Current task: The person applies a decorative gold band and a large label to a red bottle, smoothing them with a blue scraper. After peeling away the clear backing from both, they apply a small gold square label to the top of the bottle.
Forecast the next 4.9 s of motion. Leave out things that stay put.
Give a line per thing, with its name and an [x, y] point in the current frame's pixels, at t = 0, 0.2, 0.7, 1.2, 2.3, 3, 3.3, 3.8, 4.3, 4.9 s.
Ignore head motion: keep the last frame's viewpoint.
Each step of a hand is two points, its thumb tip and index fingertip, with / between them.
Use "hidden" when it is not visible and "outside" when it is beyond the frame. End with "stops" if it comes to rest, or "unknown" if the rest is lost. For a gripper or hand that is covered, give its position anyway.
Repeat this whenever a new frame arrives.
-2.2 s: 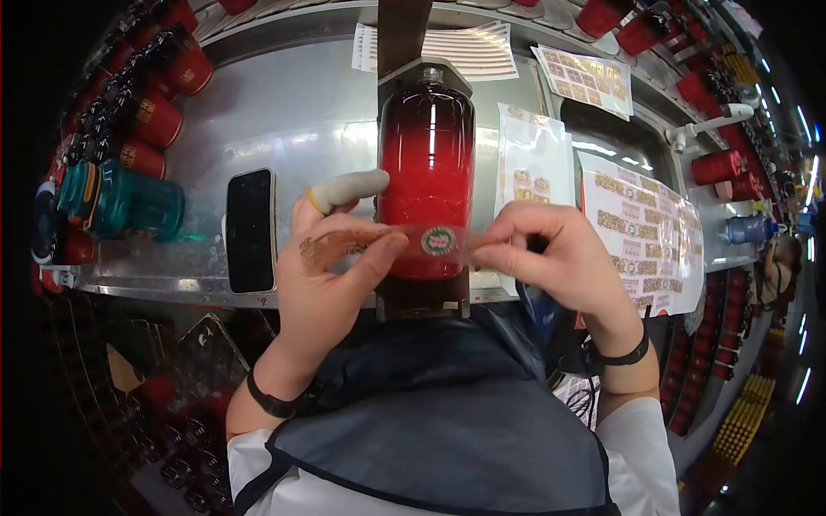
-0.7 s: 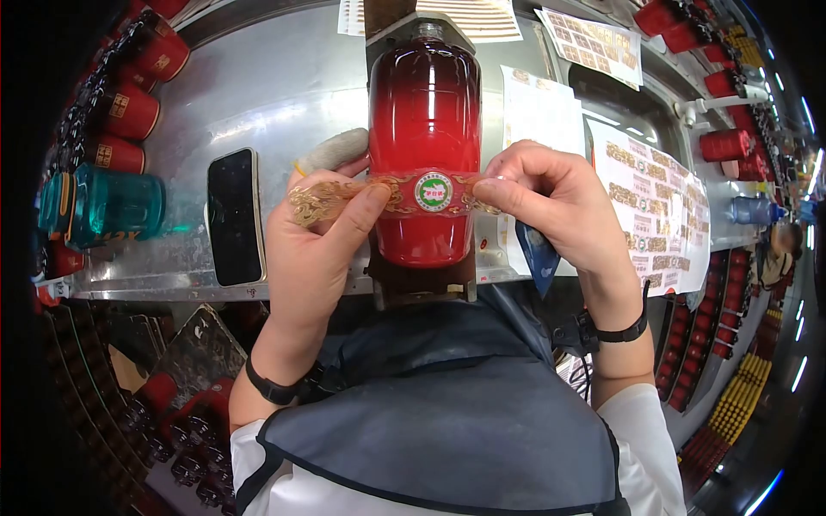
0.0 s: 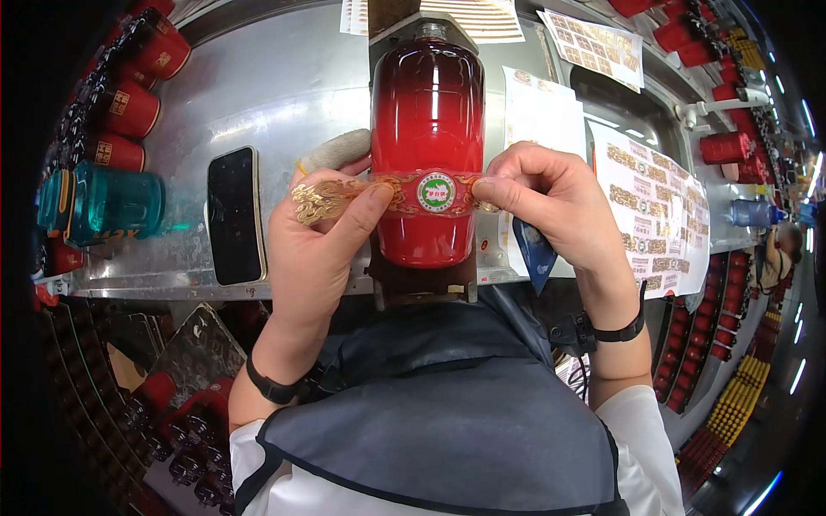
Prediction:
gold decorative band with green emblem: [434, 193] [434, 194] [432, 192] [436, 194] [433, 192] [443, 193] [441, 194] [447, 193] [439, 194] [415, 200]
blue scraper: [534, 253] [534, 252] [531, 252] [529, 250] [529, 250] [556, 259] [540, 252] [544, 254] [529, 250] [503, 193]
left hand: [381, 193]/[380, 185] [383, 192]/[380, 185] [313, 146]/[308, 115] [442, 173]/[385, 103] [469, 229]/[358, 96] [442, 181]/[378, 106] [434, 178]/[377, 106] [444, 185]/[392, 111] [436, 175]/[393, 111] [448, 269]/[379, 103]
right hand: [477, 185]/[493, 201] [477, 186]/[493, 202] [474, 184]/[489, 198] [476, 189]/[481, 194] [477, 185]/[481, 193] [499, 198]/[509, 203] [487, 190]/[492, 196] [496, 189]/[501, 196] [485, 183]/[483, 191] [512, 191]/[497, 150]

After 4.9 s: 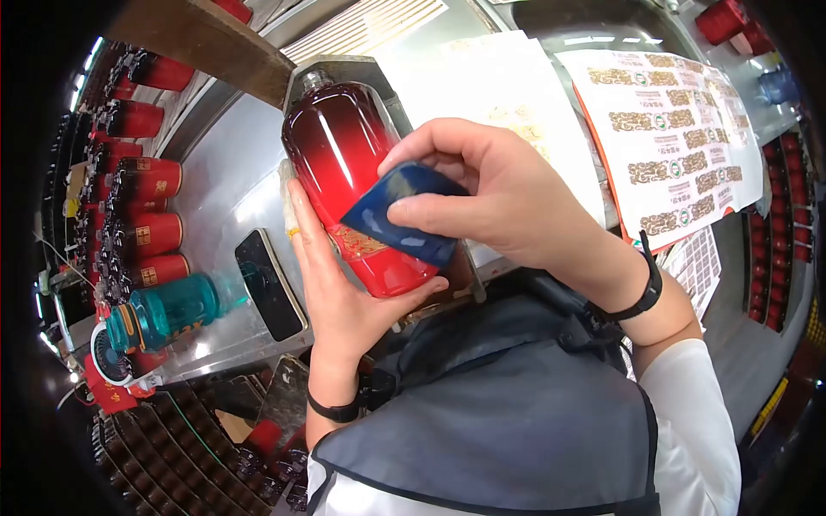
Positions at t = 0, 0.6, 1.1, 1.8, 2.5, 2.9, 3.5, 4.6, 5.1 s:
red glass bottle: [356, 184] [361, 186] [358, 185] [351, 188] [338, 203] [342, 199] stops
gold decorative band with green emblem: [363, 239] [377, 226] [369, 230] [369, 227] [363, 228] [370, 224] [359, 232] [364, 235] [376, 226]
blue scraper: [405, 214] [453, 180] [427, 194] [378, 224] [494, 221] [475, 221] [482, 212] [479, 236] [457, 254]
left hand: [437, 280]/[284, 183] [431, 284]/[293, 184] [414, 274]/[294, 182] [410, 263]/[288, 192] [410, 282]/[300, 195] [347, 222]/[316, 176] [327, 243]/[320, 245] [305, 241]/[304, 203] [330, 230]/[321, 182]
right hand: [403, 212]/[389, 170] [454, 181]/[435, 161] [426, 197]/[405, 165] [382, 240]/[354, 219] [496, 230]/[480, 190] [464, 163]/[440, 179] [472, 154]/[451, 172] [421, 171]/[418, 166] [378, 216]/[387, 136]

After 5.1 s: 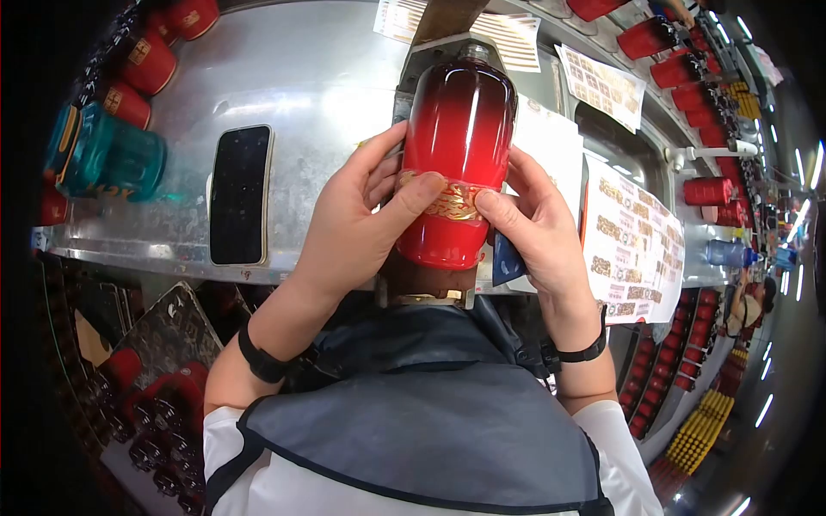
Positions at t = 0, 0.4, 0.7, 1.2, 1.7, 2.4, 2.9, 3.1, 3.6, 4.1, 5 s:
gold decorative band with green emblem: [450, 201] [450, 199] [448, 199] [488, 215] [469, 208] [458, 203] [447, 199] [440, 200] [448, 199] [450, 202] [459, 201]
blue scraper: [507, 259] [514, 247] [521, 248] [545, 254] [532, 248] [527, 256] [513, 262] [514, 258] [507, 258] [505, 254] [512, 244]
left hand: [435, 178]/[409, 131] [443, 179]/[412, 128] [412, 197]/[398, 179] [451, 241]/[440, 243] [446, 220]/[427, 213] [416, 198]/[397, 197] [398, 190]/[387, 186] [372, 161]/[385, 137] [422, 180]/[409, 135] [413, 176]/[416, 135] [429, 203]/[400, 117]
right hand: [475, 196]/[490, 139] [502, 172]/[492, 142] [512, 174]/[492, 150] [531, 189]/[514, 166] [496, 206]/[497, 196] [500, 191]/[514, 138] [483, 205]/[500, 144] [483, 194]/[497, 142] [474, 196]/[487, 139] [476, 196]/[486, 144] [492, 192]/[471, 154]

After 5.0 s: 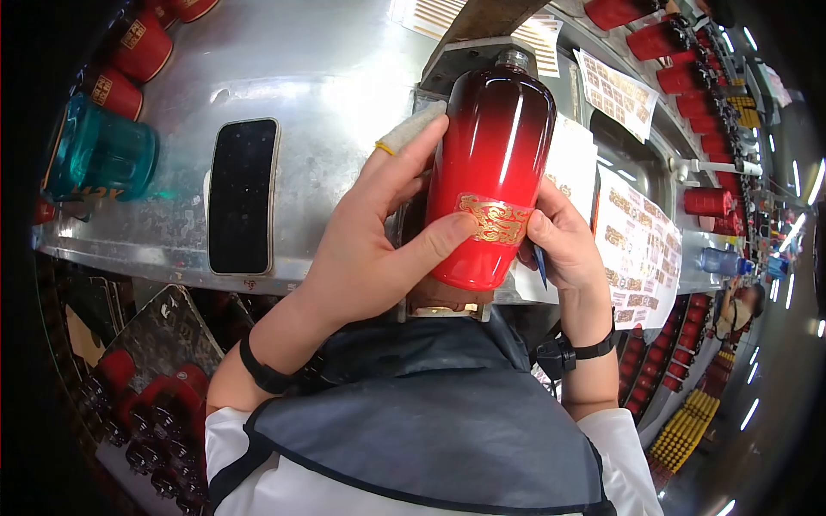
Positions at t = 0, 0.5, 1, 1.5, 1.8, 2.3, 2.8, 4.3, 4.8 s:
blue scraper: [539, 264] [542, 262] [543, 286] [546, 274] [556, 223] [524, 245] [503, 237] [506, 251] [506, 242]
left hand: [469, 227]/[434, 124] [478, 223]/[437, 130] [489, 293]/[440, 128] [488, 302]/[447, 121] [485, 300]/[449, 125] [485, 290]/[456, 125] [480, 288]/[453, 130] [470, 290]/[442, 124] [469, 289]/[442, 123]
right hand: [528, 214]/[498, 166] [534, 214]/[496, 159] [515, 227]/[521, 158] [529, 217]/[527, 156] [550, 229]/[564, 165] [547, 296]/[540, 246] [528, 290]/[509, 250] [533, 298]/[522, 264] [545, 281]/[533, 244]

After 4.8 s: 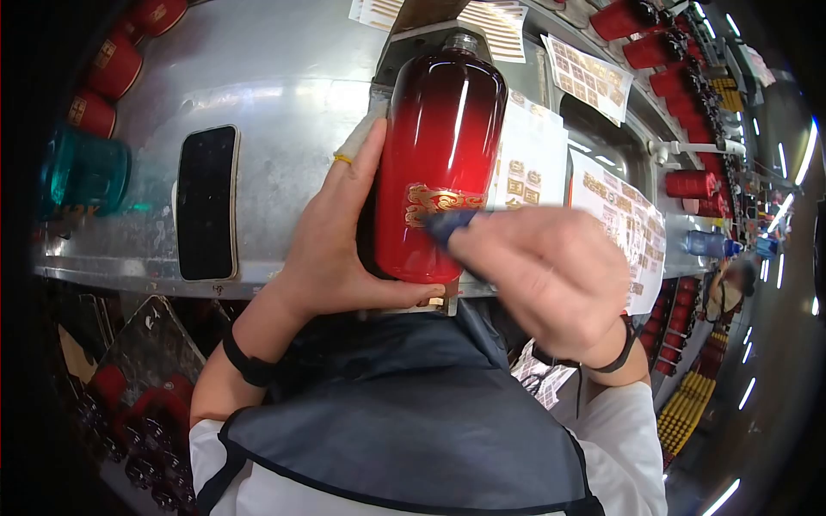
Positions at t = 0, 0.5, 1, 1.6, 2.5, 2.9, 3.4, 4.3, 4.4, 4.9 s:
blue scraper: [452, 231] [530, 205] [497, 254] [453, 231] [436, 242] [442, 229] [435, 311] [470, 116] [457, 117] [460, 114]
left hand: [427, 283]/[382, 114] [421, 286]/[385, 121] [432, 284]/[397, 119] [433, 282]/[396, 119] [432, 280]/[400, 122] [426, 275]/[400, 125] [430, 281]/[396, 125] [442, 290]/[384, 152] [445, 289]/[388, 155] [445, 291]/[379, 157]
right hand: [500, 271]/[479, 231] [519, 219]/[527, 186] [511, 276]/[507, 243] [490, 285]/[472, 236] [483, 291]/[446, 250] [491, 285]/[454, 242] [472, 339]/[445, 315] [457, 100]/[427, 62] [434, 104]/[406, 78] [430, 102]/[409, 81]

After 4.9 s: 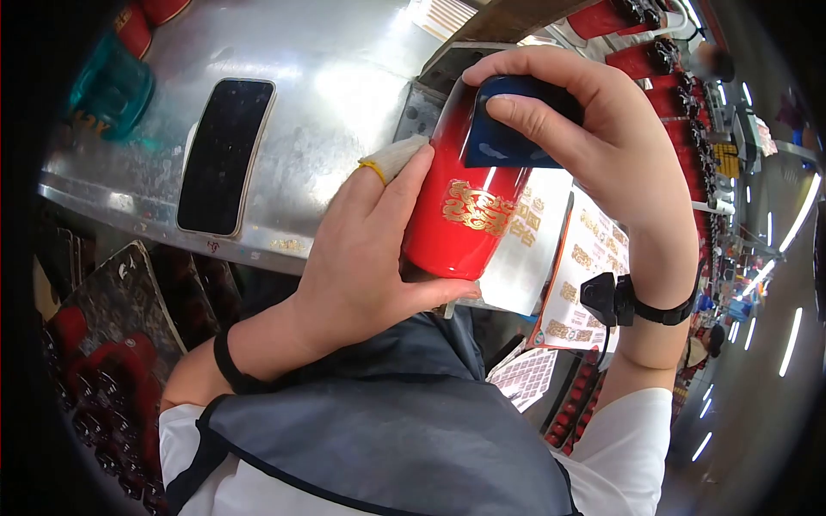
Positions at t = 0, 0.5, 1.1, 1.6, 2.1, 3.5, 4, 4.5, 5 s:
gold decorative band with green emblem: [478, 209] [483, 212] [481, 210] [484, 231] [480, 238] [485, 233] [479, 238] [483, 232] [474, 214]
blue scraper: [519, 126] [490, 133] [566, 119] [586, 201] [562, 216] [576, 220] [552, 221] [573, 227] [568, 225]
left hand: [456, 288]/[431, 147] [460, 291]/[436, 156] [441, 202]/[435, 188] [456, 271]/[466, 264] [455, 277]/[467, 269] [456, 269]/[470, 257] [455, 276]/[472, 264] [451, 265]/[467, 256] [419, 205]/[425, 193]
right hand: [498, 108]/[481, 86] [461, 120]/[441, 106] [560, 94]/[529, 63] [594, 179]/[574, 146] [561, 211]/[566, 167] [580, 216]/[598, 182] [552, 217]/[562, 185] [584, 220]/[593, 187] [585, 208]/[582, 177]

